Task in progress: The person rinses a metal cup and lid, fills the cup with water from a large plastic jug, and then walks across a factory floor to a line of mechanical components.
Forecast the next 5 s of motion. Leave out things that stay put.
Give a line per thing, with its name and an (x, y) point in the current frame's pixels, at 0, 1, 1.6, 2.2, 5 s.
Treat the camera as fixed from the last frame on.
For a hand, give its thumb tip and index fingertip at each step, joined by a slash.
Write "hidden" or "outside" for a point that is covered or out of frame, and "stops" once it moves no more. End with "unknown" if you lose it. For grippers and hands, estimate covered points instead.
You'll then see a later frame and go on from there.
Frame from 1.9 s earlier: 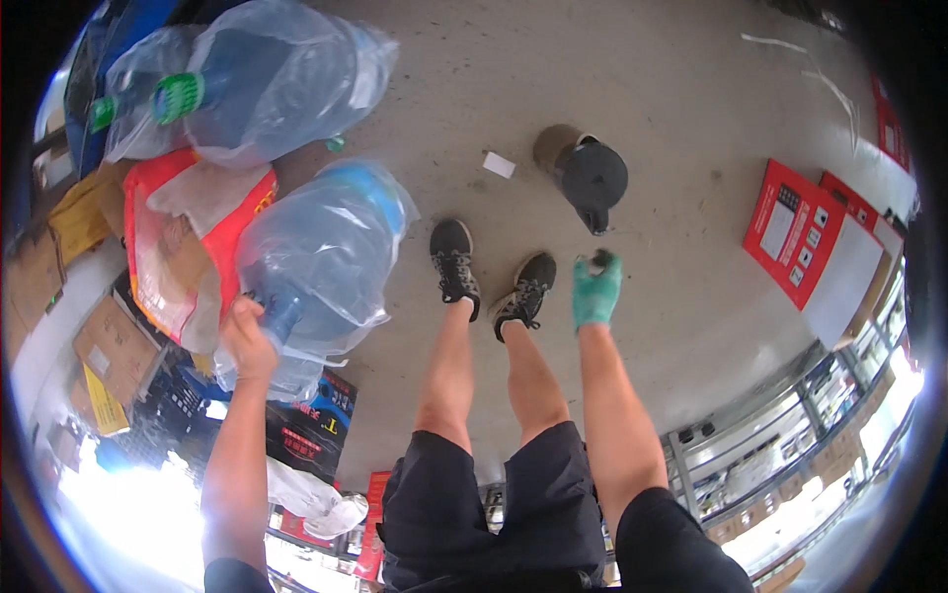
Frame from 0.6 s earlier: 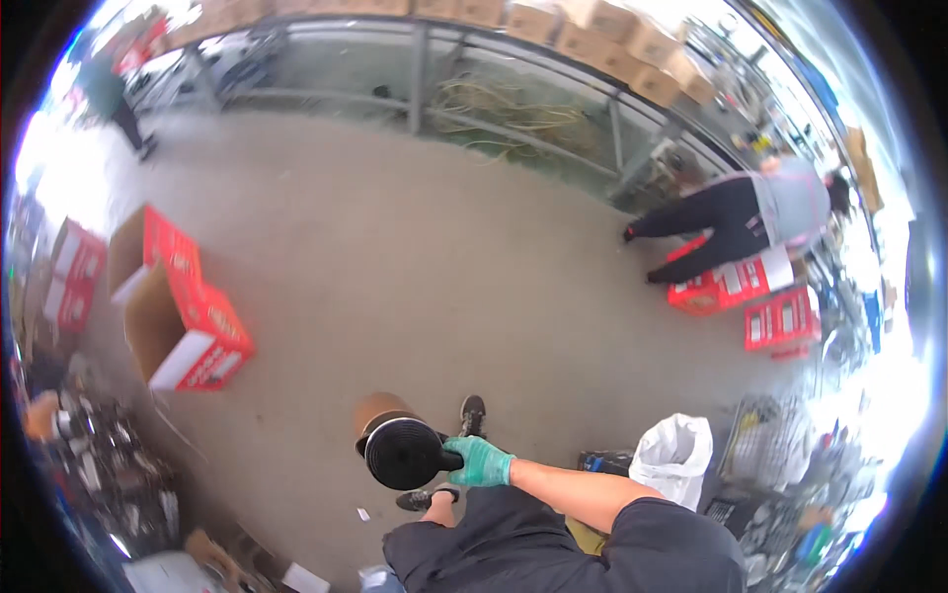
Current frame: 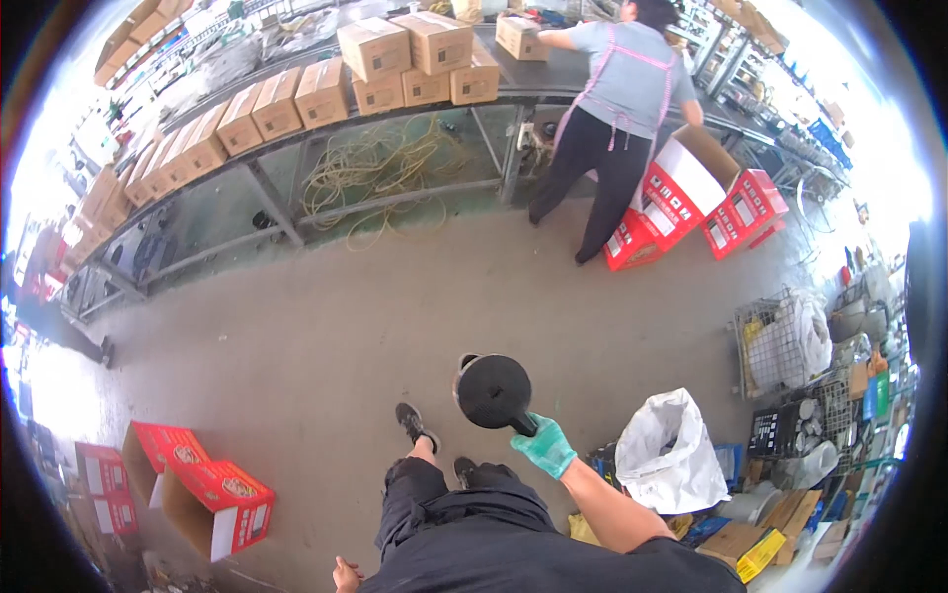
metal kettle with black lid and handle: (492, 390) (510, 214) (509, 160) (534, 123) hidden
left hand: (342, 557)/(352, 561) (331, 185)/(333, 199) (400, 52)/(399, 47) (429, 34)/(427, 31) unknown
right hand: (514, 439)/(514, 426) (519, 248)/(520, 244) (511, 176)/(512, 178) (527, 135)/(529, 138) (581, 131)/(581, 135)

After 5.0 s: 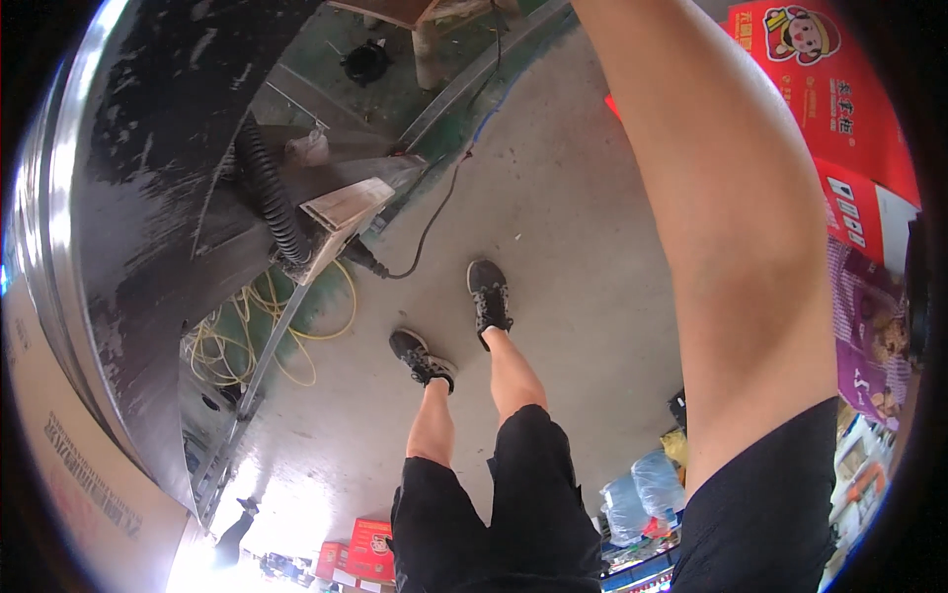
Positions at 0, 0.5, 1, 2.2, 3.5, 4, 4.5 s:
green work glove: hidden hidden hidden outside outside outside (298, 592)
right hand: outside outside (572, 305)/(576, 304) outside outside outside (296, 592)/(297, 590)

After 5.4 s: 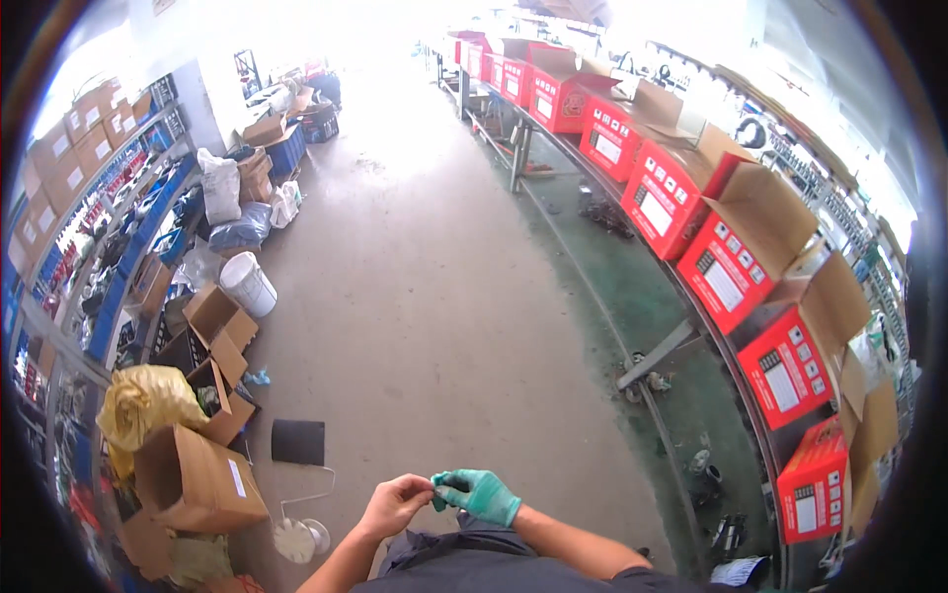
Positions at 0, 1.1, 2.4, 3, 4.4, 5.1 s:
green work glove: (441, 491) (386, 138) (381, 73) (382, 58) (365, 48) (366, 52)
left hand: (432, 495)/(432, 489) (393, 137)/(393, 138) (379, 67)/(385, 68) (380, 53)/(389, 50) (363, 47)/(365, 48) (370, 55)/(369, 56)
right hand: (441, 489)/(437, 482) (385, 146)/(388, 145) (377, 80)/(377, 81) (388, 62)/(386, 63) (370, 49)/(369, 49) (368, 49)/(369, 49)

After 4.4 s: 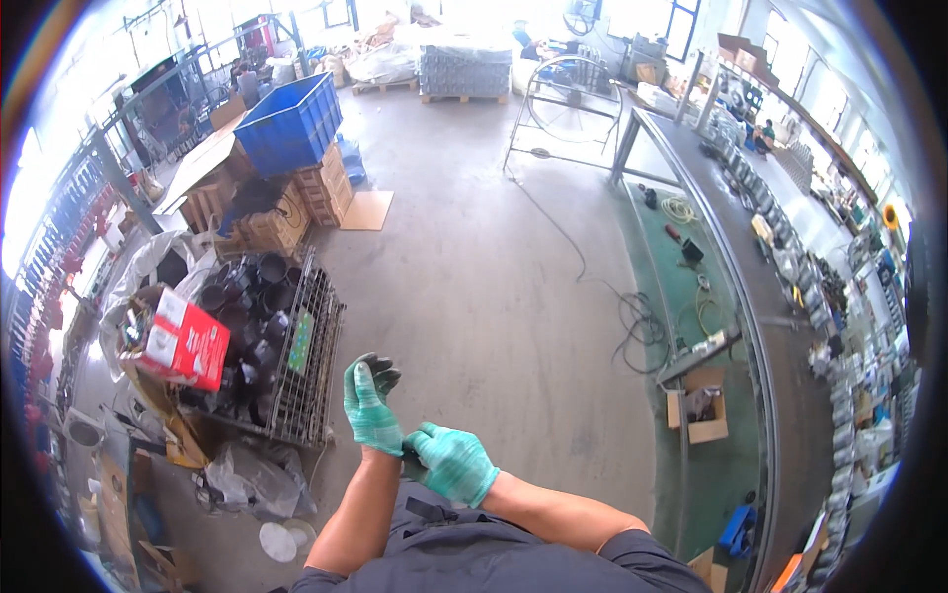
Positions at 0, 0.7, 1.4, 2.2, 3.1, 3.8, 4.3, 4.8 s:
green work glove: (370, 403) (434, 173) (456, 102) (396, 124) (496, 79) (601, 78) (643, 90) (679, 102)
left hand: (359, 364)/(377, 357) (451, 189)/(446, 187) (469, 112)/(472, 107) (406, 119)/(401, 131) (505, 82)/(500, 86) (608, 79)/(606, 84) (607, 94)/(602, 95) (685, 105)/(683, 108)
right hand: (413, 458)/(413, 446) (442, 169)/(446, 167) (458, 96)/(456, 99) (502, 67)/(498, 73) (569, 88)/(567, 94) (595, 105)/(592, 108) (657, 120)/(655, 123) (678, 126)/(676, 129)

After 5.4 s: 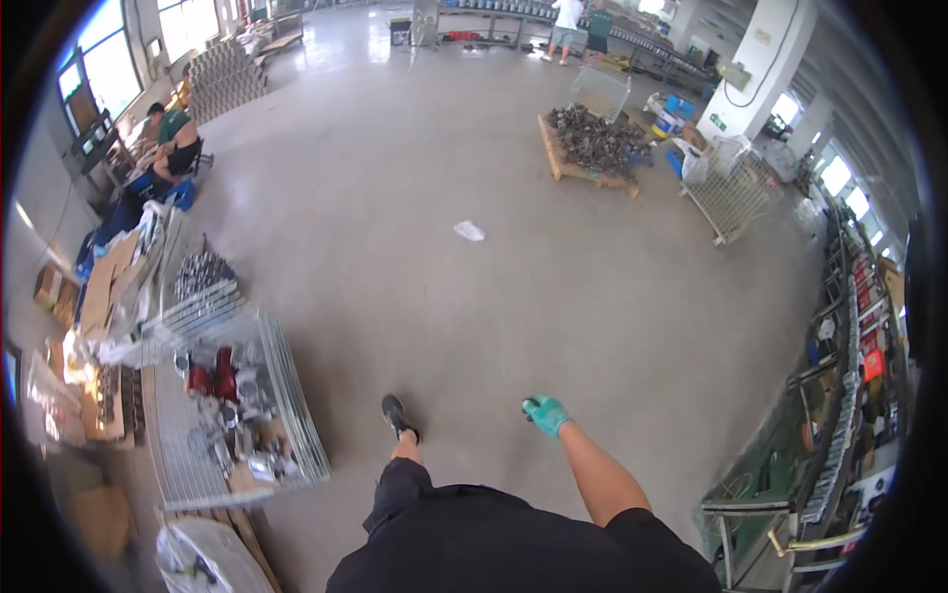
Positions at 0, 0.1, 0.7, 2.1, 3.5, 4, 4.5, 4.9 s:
green work glove: (297, 499) (289, 479) (255, 315) hidden (317, 46) (325, 38) (332, 31) (343, 29)
left hand: (361, 565)/(362, 569) (350, 536)/(350, 541) (260, 299)/(262, 304) (302, 123)/(297, 131) (321, 43)/(322, 48) (320, 55)/(319, 59) (336, 29)/(335, 33) (348, 29)/(347, 31)
right hand: (526, 415)/(527, 420) (518, 388)/(519, 394) (451, 304)/(453, 312) (383, 78)/(384, 83) (382, 56)/(382, 59) (377, 40)/(377, 42) (377, 38)/(377, 40) (385, 36)/(385, 38)

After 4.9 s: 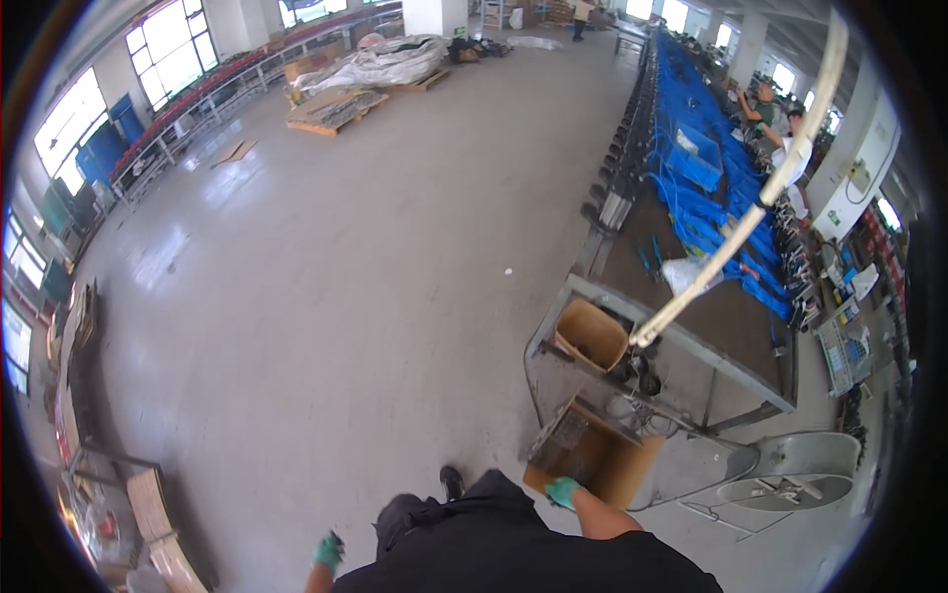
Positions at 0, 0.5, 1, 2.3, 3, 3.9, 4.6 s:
green work glove: (329, 550) (333, 381) (351, 219) hidden (514, 68) (545, 46) (551, 57)
left hand: (330, 528)/(339, 536) (327, 371)/(332, 384) (370, 207)/(370, 220) (475, 118)/(471, 124) (516, 66)/(517, 69) (550, 46)/(550, 49) (556, 58)/(554, 60)
right hand: (544, 491)/(547, 494) (519, 363)/(520, 371) (511, 293)/(511, 300) (576, 110)/(574, 114) (577, 109)/(576, 111) (590, 84)/(590, 87) (603, 63)/(602, 64)

